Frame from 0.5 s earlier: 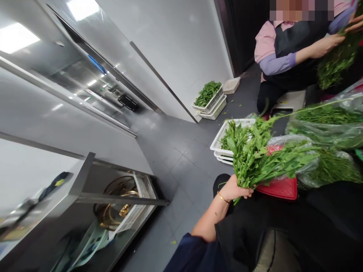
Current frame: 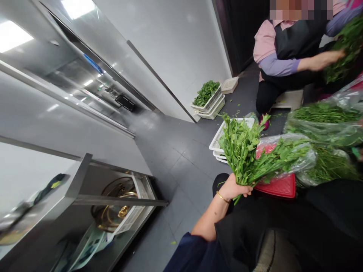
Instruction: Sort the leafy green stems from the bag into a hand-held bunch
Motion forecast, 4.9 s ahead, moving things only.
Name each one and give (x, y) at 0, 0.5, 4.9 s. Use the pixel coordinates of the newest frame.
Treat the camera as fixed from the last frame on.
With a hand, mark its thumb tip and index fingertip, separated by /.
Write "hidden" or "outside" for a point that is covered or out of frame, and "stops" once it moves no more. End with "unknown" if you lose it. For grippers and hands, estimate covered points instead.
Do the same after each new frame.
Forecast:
bunch of leafy green stems: (243, 155) (245, 159) (221, 150)
left hand: (254, 192)/(252, 186) (257, 200)/(255, 193) (236, 165)/(236, 155)

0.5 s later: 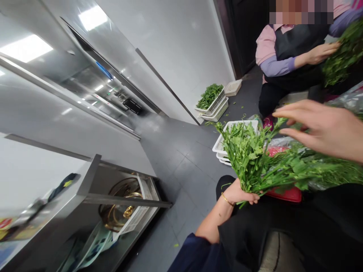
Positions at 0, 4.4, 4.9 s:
bunch of leafy green stems: (248, 160) (225, 152) (231, 159)
single leafy green stem: hidden (287, 166) (255, 154)
left hand: (261, 202)/(259, 195) (240, 166)/(240, 157) (245, 181)/(248, 173)
right hand: (285, 133)/(276, 118) (258, 122)/(265, 134) (260, 115)/(258, 123)

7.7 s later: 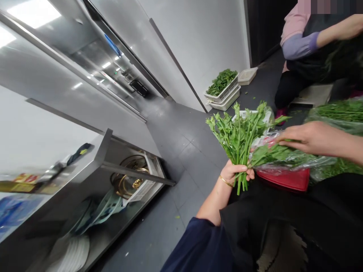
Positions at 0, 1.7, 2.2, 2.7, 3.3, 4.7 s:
bunch of leafy green stems: (239, 140) (248, 138) (262, 138) (257, 137) stops
left hand: (246, 169)/(255, 157) (261, 169)/(258, 169) (279, 170)/(274, 169) (264, 163)/(267, 166) (264, 168)/(266, 162) (272, 171)/(265, 169)
right hand: (279, 144)/(273, 144) (277, 164)/(275, 168) (352, 125)/(348, 135) (311, 174)/(299, 167) (315, 145)/(298, 143) (294, 166)/(291, 163)

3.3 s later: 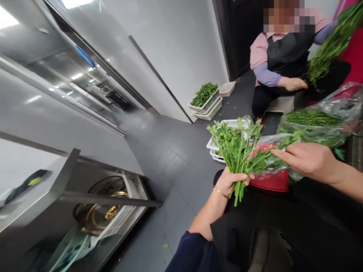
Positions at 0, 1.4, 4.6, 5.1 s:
single leafy green stem: hidden hidden (269, 176) (263, 187)
right hand: (287, 152)/(274, 151) (274, 173)/(270, 170) (300, 169)/(289, 170) (289, 176)/(283, 181)

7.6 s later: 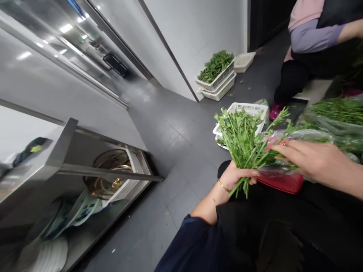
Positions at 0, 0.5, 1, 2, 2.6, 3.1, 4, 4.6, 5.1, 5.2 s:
bunch of leafy green stems: (245, 145) (245, 150) (251, 152) (249, 152) (257, 147) (258, 154) (246, 147) (253, 153) (255, 155) (251, 155)
left hand: (260, 173)/(258, 171) (260, 180)/(257, 171) (273, 186)/(264, 181) (265, 186)/(262, 177) (279, 194)/(271, 182) (274, 197)/(270, 185) (270, 184)/(259, 178) (277, 196)/(267, 186) (269, 192)/(266, 182) (264, 184)/(263, 178)

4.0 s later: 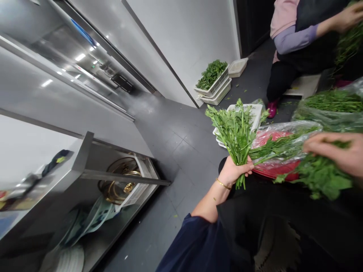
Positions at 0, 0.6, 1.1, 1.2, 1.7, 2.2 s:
bunch of leafy green stems: (237, 138) (244, 143) (245, 144) (241, 144) (233, 140) (245, 145)
left hand: (258, 166)/(251, 164) (265, 175)/(259, 170) (257, 171)/(257, 167) (252, 165)/(254, 163) (254, 166)/(249, 162) (259, 175)/(255, 169)
right hand: (305, 148)/(303, 152) (312, 147)/(309, 151) (290, 153)/(284, 150) (299, 156)/(292, 154) unknown

